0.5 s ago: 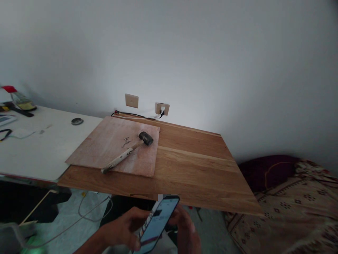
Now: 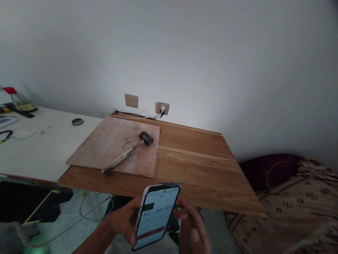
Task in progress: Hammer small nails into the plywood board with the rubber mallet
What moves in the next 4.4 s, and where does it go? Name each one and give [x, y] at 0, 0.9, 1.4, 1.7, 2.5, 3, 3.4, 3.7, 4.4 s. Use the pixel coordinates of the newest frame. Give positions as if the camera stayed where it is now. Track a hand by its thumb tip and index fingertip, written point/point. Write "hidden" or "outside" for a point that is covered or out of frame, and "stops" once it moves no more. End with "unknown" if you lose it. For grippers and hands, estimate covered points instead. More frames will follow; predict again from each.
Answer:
smartphone in patterned case: [156, 215] [154, 220] [148, 211] [149, 211] [154, 216] [156, 218] [154, 216] [154, 217] [142, 216]
left hand: outside/[169, 210] outside/[161, 222] unknown
right hand: [196, 230]/[183, 204] [188, 224]/[175, 207] [180, 219]/[172, 205] [181, 217]/[172, 203] [181, 220]/[173, 206] [182, 219]/[173, 207] [179, 217]/[173, 204] [179, 215]/[173, 203] [159, 218]/[156, 215]

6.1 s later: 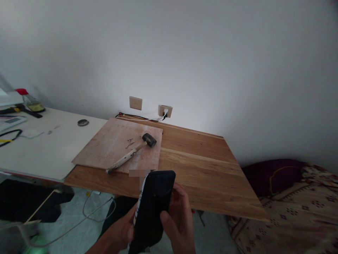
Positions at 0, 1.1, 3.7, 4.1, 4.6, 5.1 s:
smartphone in patterned case: [152, 210] [149, 218] hidden hidden hidden hidden
plywood board: [121, 146] [121, 146] [142, 150] [169, 159] stops
left hand: [132, 232]/[155, 207] [132, 248]/[157, 203] [107, 159]/[105, 155] [139, 164]/[142, 156] [163, 165]/[170, 161] [165, 162]/[171, 161]
right hand: [165, 212]/[169, 185] [174, 213]/[164, 194] [166, 167]/[164, 164] [193, 166]/[187, 164] unknown

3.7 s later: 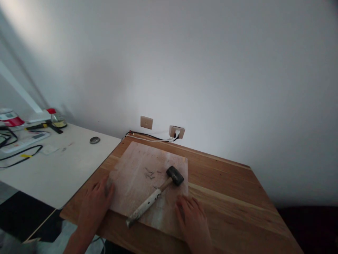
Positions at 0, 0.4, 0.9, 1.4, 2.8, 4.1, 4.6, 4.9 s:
plywood board: [149, 182] [180, 200] [177, 196] stops
rubber mallet with white handle: [157, 193] [157, 193] [157, 193] [157, 193] [227, 230] [224, 221] [225, 210] [219, 207]
left hand: [111, 186]/[109, 179] [144, 198]/[148, 187] [173, 203]/[181, 197] [176, 198]/[182, 196] [202, 179]/[206, 179] [202, 176]/[206, 172] stops
right hand: [177, 207]/[174, 200] [217, 235]/[207, 228] unknown

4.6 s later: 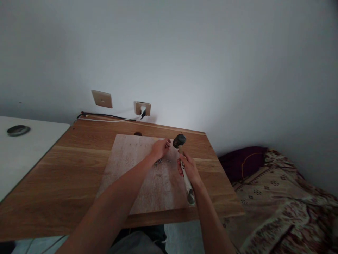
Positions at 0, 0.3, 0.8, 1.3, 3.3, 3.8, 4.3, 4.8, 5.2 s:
left hand: [169, 148]/[171, 144] [168, 148]/[171, 144] [168, 148]/[171, 142] [168, 148]/[172, 142] [171, 161]/[172, 161] [169, 164]/[171, 165] [165, 152]/[171, 152] [161, 143]/[165, 142] [160, 142]/[165, 142]
right hand: [179, 154]/[178, 155] [174, 153]/[176, 157] [172, 154]/[174, 160] [173, 155]/[174, 160] [178, 160]/[175, 167] [177, 161]/[174, 164] unknown

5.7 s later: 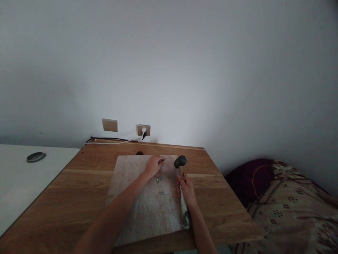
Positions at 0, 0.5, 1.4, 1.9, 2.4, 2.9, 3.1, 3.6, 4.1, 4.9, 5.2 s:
rubber mallet with white handle: [183, 189] [183, 189] [183, 189] [183, 186] [177, 182] [175, 183] [175, 184] [175, 184] [176, 184] [177, 175] [172, 179]
left hand: [162, 162]/[166, 160] [161, 162]/[165, 161] [161, 163]/[166, 163] [162, 163]/[165, 159] [161, 163]/[164, 157] [161, 163]/[164, 157] [161, 163]/[164, 157] [160, 163]/[164, 157] [158, 167]/[161, 163] [156, 163]/[160, 162] [154, 163]/[159, 162]
right hand: [177, 173]/[178, 180] [177, 174]/[178, 179] [176, 174]/[178, 179] [176, 170]/[178, 175] [171, 169]/[171, 172] [168, 170]/[167, 173] [169, 170]/[168, 173] [168, 170]/[169, 174] [169, 170]/[169, 173] [171, 161]/[170, 161] [166, 166]/[165, 166]

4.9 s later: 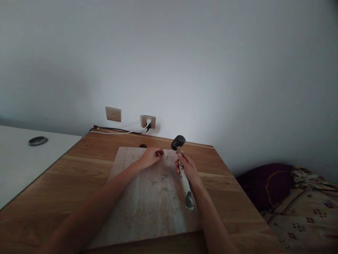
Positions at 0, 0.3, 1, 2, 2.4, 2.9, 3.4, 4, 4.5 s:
rubber mallet with white handle: [183, 171] [176, 175] [176, 178] [174, 179] [174, 179] [175, 178] stops
left hand: [160, 157]/[163, 157] [157, 157]/[162, 156] [158, 159]/[163, 152] [158, 158]/[162, 150] [158, 159]/[162, 149] [162, 161]/[161, 161] [166, 176]/[168, 177] [156, 154]/[158, 153] [154, 156]/[155, 157]
right hand: [176, 155]/[174, 156] [170, 160]/[169, 161] [168, 162]/[166, 161] [165, 165]/[165, 167] [165, 165]/[165, 167] [168, 163]/[168, 167] [172, 161]/[172, 164] [171, 162]/[172, 166] [171, 162]/[170, 164]

